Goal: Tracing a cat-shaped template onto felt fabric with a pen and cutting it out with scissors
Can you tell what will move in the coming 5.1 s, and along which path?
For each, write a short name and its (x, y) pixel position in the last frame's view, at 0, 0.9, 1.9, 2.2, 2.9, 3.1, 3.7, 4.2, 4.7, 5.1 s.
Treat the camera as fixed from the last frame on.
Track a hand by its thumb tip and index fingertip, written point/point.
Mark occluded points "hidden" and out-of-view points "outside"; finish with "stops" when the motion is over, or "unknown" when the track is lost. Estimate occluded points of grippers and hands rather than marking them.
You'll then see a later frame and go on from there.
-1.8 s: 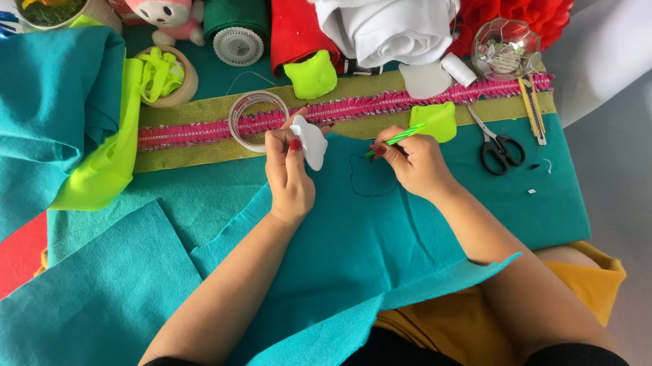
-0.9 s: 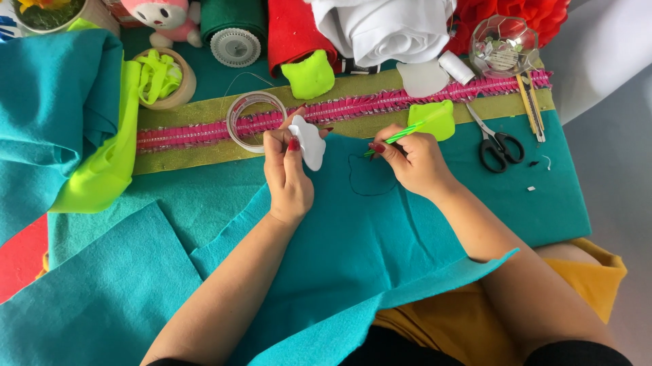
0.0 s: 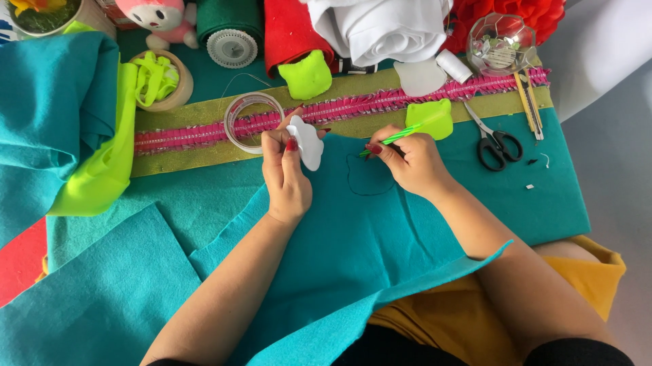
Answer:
green pen: (399, 135) (416, 127) (432, 121) (426, 124) (403, 131) (399, 133) (460, 115) (382, 198) (451, 146) (437, 139)
white cat-shaped felt template: (307, 142) (306, 142) (305, 142) (306, 142) (305, 143) (306, 142) (305, 141) (306, 142) (329, 140) (329, 148)
left hand: (289, 143)/(297, 145) (288, 143)/(296, 145) (288, 142)/(295, 146) (288, 142)/(296, 145) (288, 142)/(296, 143) (289, 142)/(297, 145) (287, 143)/(295, 146) (317, 147)/(300, 147) (320, 142)/(315, 138) (320, 141)/(316, 133)
right hand: (372, 140)/(368, 148) (384, 134)/(382, 143) (402, 132)/(399, 141) (394, 136)/(392, 144) (378, 138)/(376, 146) (373, 139)/(370, 148) (430, 110)/(417, 104) (360, 203)/(358, 180) (414, 143)/(408, 123) (402, 143)/(397, 148)

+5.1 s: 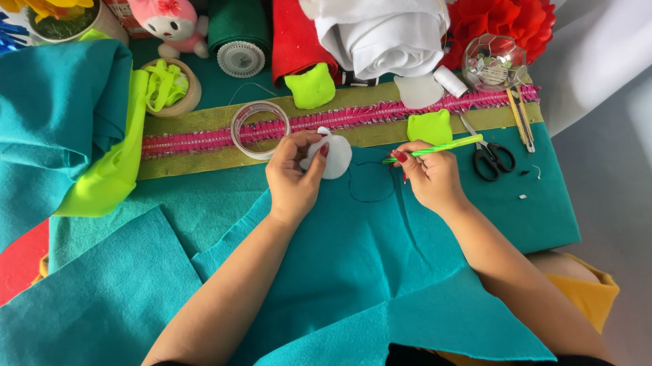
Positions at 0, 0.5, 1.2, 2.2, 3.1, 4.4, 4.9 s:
green pen: (434, 149) (446, 140) (442, 144) (451, 141) (448, 143) (444, 145) (440, 148)
right hand: (401, 153)/(396, 157) (412, 144)/(403, 151) (409, 146)/(401, 150) (417, 144)/(409, 151) (416, 143)/(407, 150) (410, 147)/(404, 154) (408, 147)/(403, 153)

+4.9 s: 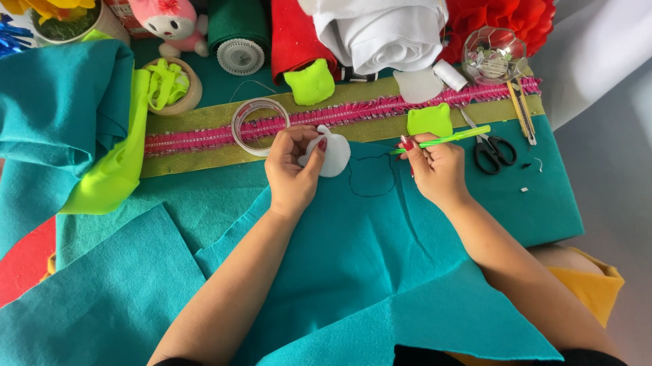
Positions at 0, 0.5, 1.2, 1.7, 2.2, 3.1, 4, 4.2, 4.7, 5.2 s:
green pen: (440, 141) (472, 133) (428, 138) (417, 142) (425, 136) (410, 139) (397, 142) (404, 138) (397, 142) (404, 137)
white cat-shaped felt template: (330, 154) (330, 153) (317, 149) stops
left hand: (322, 141)/(315, 136) (321, 142)/(315, 136) (296, 138)/(292, 126) stops
right hand: (407, 141)/(403, 148) (441, 124)/(429, 120) (395, 145)/(394, 150) (386, 149)/(384, 150) (393, 143)/(392, 149) (380, 145)/(380, 151) (368, 148)/(368, 154) (374, 143)/(373, 149) (369, 147)/(368, 152) (374, 143)/(374, 152)

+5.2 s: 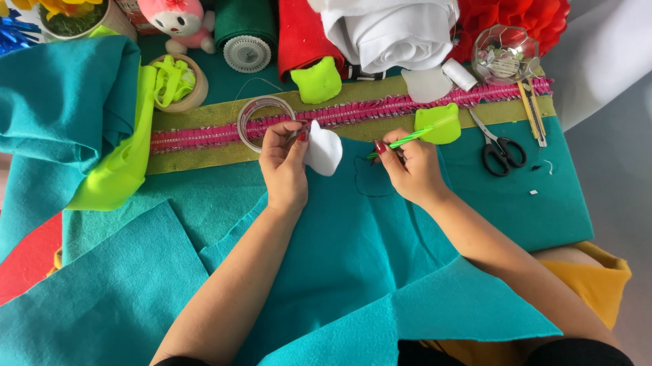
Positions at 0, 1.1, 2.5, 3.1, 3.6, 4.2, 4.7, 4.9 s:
green pen: (412, 136) (410, 137) (405, 142) (405, 141) (406, 138) (477, 135) (414, 174) (425, 167)
white cat-shaped felt template: (323, 148) (323, 149) (324, 149) (323, 149) (324, 148) (335, 157) (353, 167) (365, 166)
left hand: (303, 137)/(298, 125) (302, 137)/(297, 126) (302, 136)/(298, 126) (302, 136)/(298, 126) (302, 137)/(298, 126) (329, 141)/(315, 131) (364, 170)/(343, 140) (361, 169)/(345, 141)
right hand: (381, 142)/(381, 151) (380, 142)/(379, 149) (372, 145)/(369, 149) (373, 145)/(371, 150) (376, 143)/(374, 148) (451, 111)/(441, 106) (377, 165)/(383, 156) (386, 160)/(392, 150)

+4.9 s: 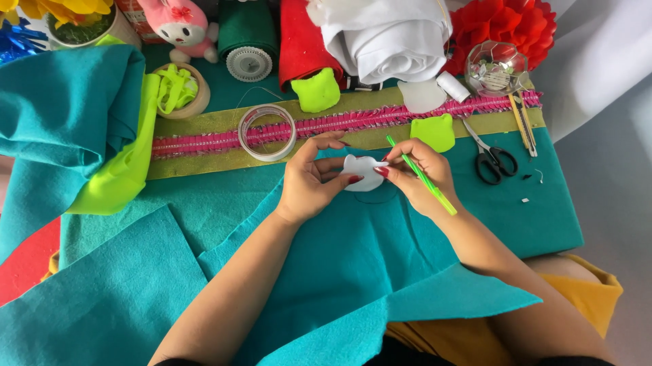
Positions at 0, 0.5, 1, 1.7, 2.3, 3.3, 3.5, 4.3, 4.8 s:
green pen: (421, 175) (539, 139) (530, 137) (477, 148) (406, 191) (444, 205) (441, 205) (442, 203) (453, 199)
white cat-shaped felt template: (363, 173) (457, 109) (451, 114) (413, 167) (333, 242) stops
left hand: (359, 176)/(344, 149) (338, 154)/(331, 142) (405, 270)/(429, 235) (418, 335)/(441, 291) (418, 348)/(447, 295) (414, 341)/(431, 293) stops
right hand: (383, 168)/(389, 158) (483, 116)/(505, 109) (475, 118)/(497, 109) (432, 151)/(434, 141) (383, 192)/(373, 180) (409, 208)/(402, 200) (407, 208)/(400, 199) (407, 208)/(400, 197) (413, 202)/(408, 194)

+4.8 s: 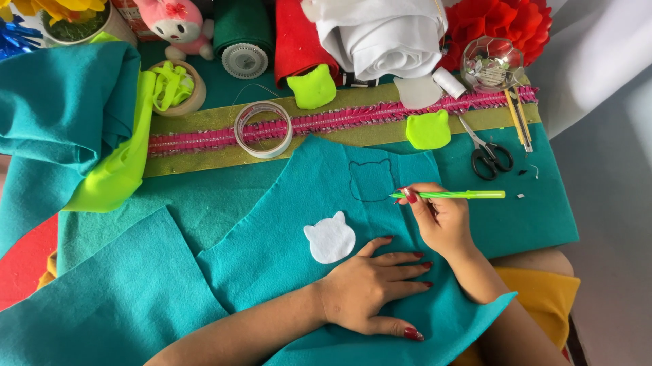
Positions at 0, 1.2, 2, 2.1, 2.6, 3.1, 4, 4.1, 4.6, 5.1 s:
green pen: (448, 194) (443, 194) (449, 186) (451, 185) (446, 189) (452, 191) (506, 179) (511, 174) (402, 167) (396, 169)
right hand: (409, 198)/(404, 189) (406, 200)/(401, 192) (412, 189)/(408, 181) (415, 186)/(410, 178) (412, 188)/(406, 175) (416, 188)/(411, 177) (473, 178)/(462, 180) (483, 174)/(463, 177) (371, 182)/(365, 184) (368, 180)/(361, 175)

